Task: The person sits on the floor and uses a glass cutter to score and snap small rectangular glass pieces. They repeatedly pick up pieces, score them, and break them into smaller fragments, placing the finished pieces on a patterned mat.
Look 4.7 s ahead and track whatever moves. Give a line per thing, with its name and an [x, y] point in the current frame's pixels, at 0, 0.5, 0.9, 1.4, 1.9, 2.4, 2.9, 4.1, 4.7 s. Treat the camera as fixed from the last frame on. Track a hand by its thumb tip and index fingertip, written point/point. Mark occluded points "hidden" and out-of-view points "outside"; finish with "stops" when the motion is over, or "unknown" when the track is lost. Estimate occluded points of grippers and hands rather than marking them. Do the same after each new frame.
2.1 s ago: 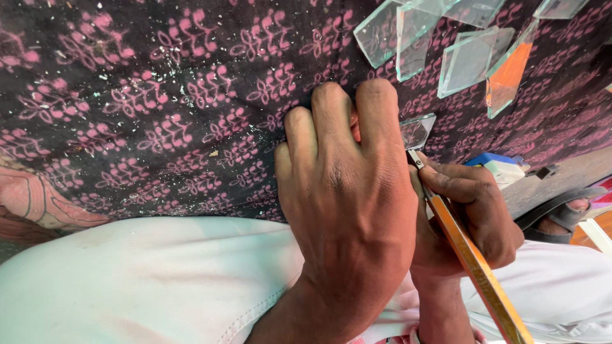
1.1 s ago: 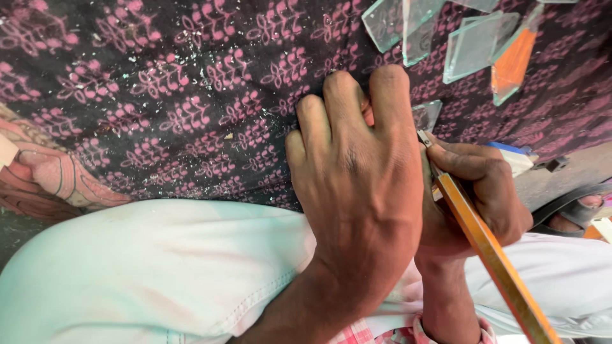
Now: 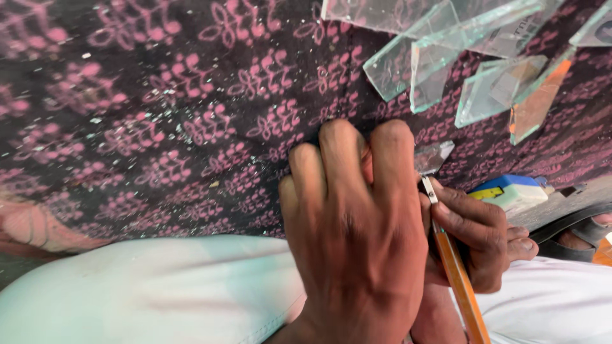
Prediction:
orange-handled glass cutter: [459, 282] [464, 266] [462, 272] [473, 277] [477, 270] outside outside [551, 240] outside
small rectangular glass piece: [432, 158] [439, 129] [438, 127] [431, 142] [430, 142] [447, 206] [482, 270] [474, 295] [455, 279]
left hand: [390, 158]/[391, 161] [394, 134]/[401, 127] [391, 138]/[400, 127] [385, 138]/[395, 113] [376, 134]/[392, 117] [396, 195]/[406, 184] [461, 263]/[473, 267] [467, 295]/[500, 238] [456, 275]/[486, 253]
right hand: [483, 261]/[446, 213] [439, 207]/[454, 204] [434, 226]/[447, 219] [440, 175]/[456, 193] [429, 176]/[451, 191] [554, 236]/[561, 239] [611, 277]/[581, 262] [565, 262]/[589, 256] outside

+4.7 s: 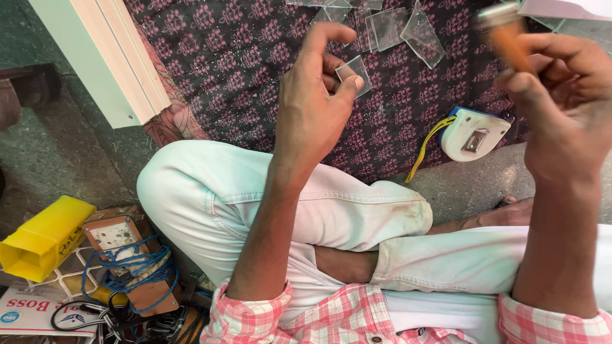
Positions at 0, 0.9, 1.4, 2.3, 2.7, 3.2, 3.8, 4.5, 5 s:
orange-handled glass cutter: [514, 50] [523, 95] [508, 97] [438, 131] [422, 118] [429, 120] [446, 134] [439, 141] [448, 129]
small rectangular glass piece: [354, 76] [393, 93] [393, 101] [364, 70] hidden hidden hidden hidden [369, 76]
left hand: [357, 78]/[350, 37] [379, 90]/[368, 65] [387, 88]/[377, 60] [350, 71]/[337, 40] [343, 44]/[328, 30] [354, 78]/[341, 53] [360, 88]/[354, 88] [360, 87]/[352, 89] [356, 91]/[340, 60]
right hand: [509, 78]/[519, 57] [476, 96]/[496, 89] [455, 100]/[479, 91] [391, 95]/[383, 79] [384, 79]/[375, 68] [390, 88]/[382, 77] [403, 103]/[399, 89] [401, 100]/[399, 88] [409, 89]/[410, 76]

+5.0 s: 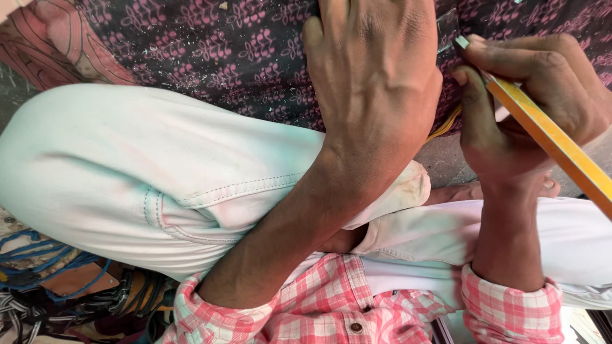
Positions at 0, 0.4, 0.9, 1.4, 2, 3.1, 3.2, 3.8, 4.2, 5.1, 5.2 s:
orange-handled glass cutter: [545, 136] [514, 145] [504, 121] [545, 48] [607, 41] [515, 7] [516, 9] [607, 69] [596, 51] [536, 82] [528, 75]
small rectangular glass piece: [447, 31] [445, 32] hidden hidden [459, 63] [477, 67] [475, 67] [465, 53] [467, 44] [428, 49] [424, 41]
left hand: [409, 48]/outside [420, 37]/outside [409, 35]/[416, 26] [406, 30]/[403, 13] [446, 63]/[448, 36] [466, 63]/[452, 71] [466, 62]/[450, 70] [458, 48]/[447, 35] [468, 47]/[482, 32] [413, 31]/[400, 10] [413, 25]/outside
right hand: [499, 62]/[505, 41] [481, 61]/[487, 39] [462, 51]/[469, 29] [513, 18]/outside [603, 72]/[605, 61] [561, 49]/[548, 48] [564, 49]/[551, 48] outside/[588, 61] [576, 61]/[568, 65] [475, 71]/[488, 54] [473, 67]/[491, 42]

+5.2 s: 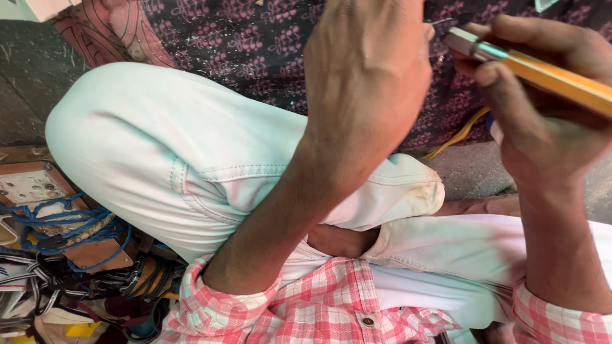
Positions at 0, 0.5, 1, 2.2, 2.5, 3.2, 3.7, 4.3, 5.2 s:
orange-handled glass cutter: [547, 76] [560, 107] [529, 106] [462, 68] [455, 39] [450, 29] [451, 51] [464, 53] [468, 62]
small rectangular glass piece: [438, 33] [474, 49] [428, 21] hidden hidden hidden hidden outside outside
left hand: [428, 18]/outside [470, 39]/[455, 12] [404, 26]/outside outside outside outside outside outside outside
right hand: [489, 67]/[509, 43] [499, 87]/[505, 58] [492, 72]/[480, 47] [435, 22]/outside [424, 10]/outside outside [423, 23]/outside [432, 2]/outside [417, 14]/outside

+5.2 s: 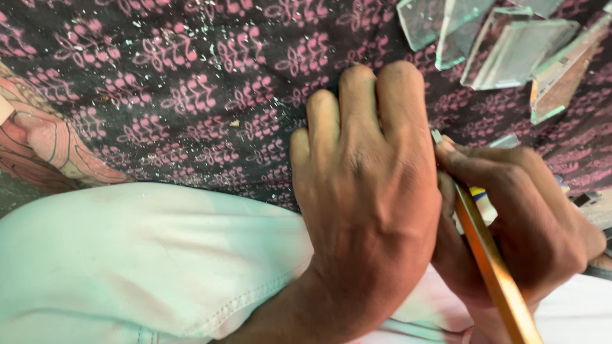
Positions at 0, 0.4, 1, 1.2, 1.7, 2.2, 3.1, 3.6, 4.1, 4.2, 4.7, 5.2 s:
orange-handled glass cutter: [488, 256] [505, 301] [477, 248] [507, 248] [475, 235] [465, 224] [464, 224] [470, 219] [472, 217] [537, 234] outside [603, 236]
small rectangular glass piece: [437, 145] [439, 155] [441, 123] [441, 123] [438, 113] [433, 107] [433, 105] [432, 104] [425, 104] [427, 108] [456, 198] [498, 250]
left hand: [407, 114]/[407, 107] [404, 130]/[405, 127] [414, 115]/[409, 111] [416, 113]/[410, 111] [414, 116]/[406, 112] [405, 112]/[402, 110] [400, 105]/[399, 114] [392, 102]/[398, 115] [390, 91]/[393, 108] [391, 98]/[393, 114] [428, 190]/[430, 194] [481, 241]/[491, 216]
right hand: [427, 172]/[452, 156] [439, 193]/[457, 179] [431, 185]/[453, 152] [455, 193]/[468, 170] [433, 180]/[452, 153] [420, 187]/[451, 152] [412, 175]/[442, 139] [414, 164]/[447, 130] [428, 151]/[446, 106] [471, 162]/[495, 127] outside/[582, 227] [595, 247]/outside

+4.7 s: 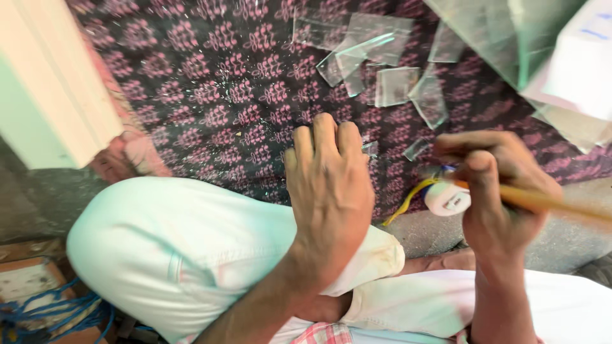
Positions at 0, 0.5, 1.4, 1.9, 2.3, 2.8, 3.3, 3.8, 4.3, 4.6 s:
orange-handled glass cutter: [526, 199] [470, 170] [461, 173] [457, 166] [457, 168] [456, 172] [455, 167] [460, 168] [455, 178] [453, 167]
small rectangular glass piece: [369, 151] [395, 177] [396, 187] [395, 187] [392, 187] stops
left hand: [353, 149]/[352, 148] [387, 175]/[374, 145] [378, 179]/[368, 149] [379, 180]/[369, 153] [378, 182]/[370, 155] [381, 183]/[370, 156] [380, 182]/[369, 158] [380, 184]/[369, 160] stops
right hand: [473, 153]/[451, 162] [473, 181]/[480, 161] [469, 175]/[470, 159] [476, 177]/[472, 162] [480, 170]/[480, 158] [484, 177]/[476, 163] [483, 170]/[477, 161] [481, 170]/[475, 166] [481, 170]/[477, 164] [485, 167]/[477, 162]

